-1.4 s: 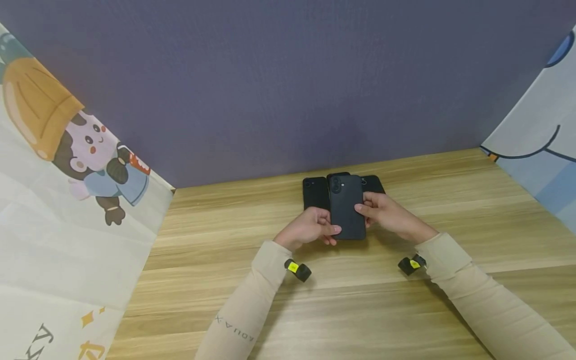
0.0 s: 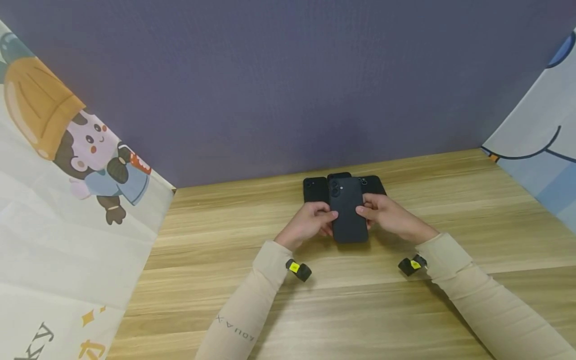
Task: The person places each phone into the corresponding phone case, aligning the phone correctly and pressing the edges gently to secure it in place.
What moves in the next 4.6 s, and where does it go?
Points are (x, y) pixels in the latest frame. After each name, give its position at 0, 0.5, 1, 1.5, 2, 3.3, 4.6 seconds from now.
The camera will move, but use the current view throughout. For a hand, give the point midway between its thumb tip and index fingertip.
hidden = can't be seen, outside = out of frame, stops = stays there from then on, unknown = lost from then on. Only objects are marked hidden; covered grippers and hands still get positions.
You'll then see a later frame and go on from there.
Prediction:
dark phone in black case: (347, 210) (346, 212) (346, 213) (345, 213) (345, 214) (346, 236) (351, 242)
left hand: (340, 218) (339, 219) (338, 221) (338, 221) (338, 223) (336, 241) (338, 246)
right hand: (359, 210) (358, 213) (358, 214) (359, 214) (358, 215) (361, 229) (362, 229)

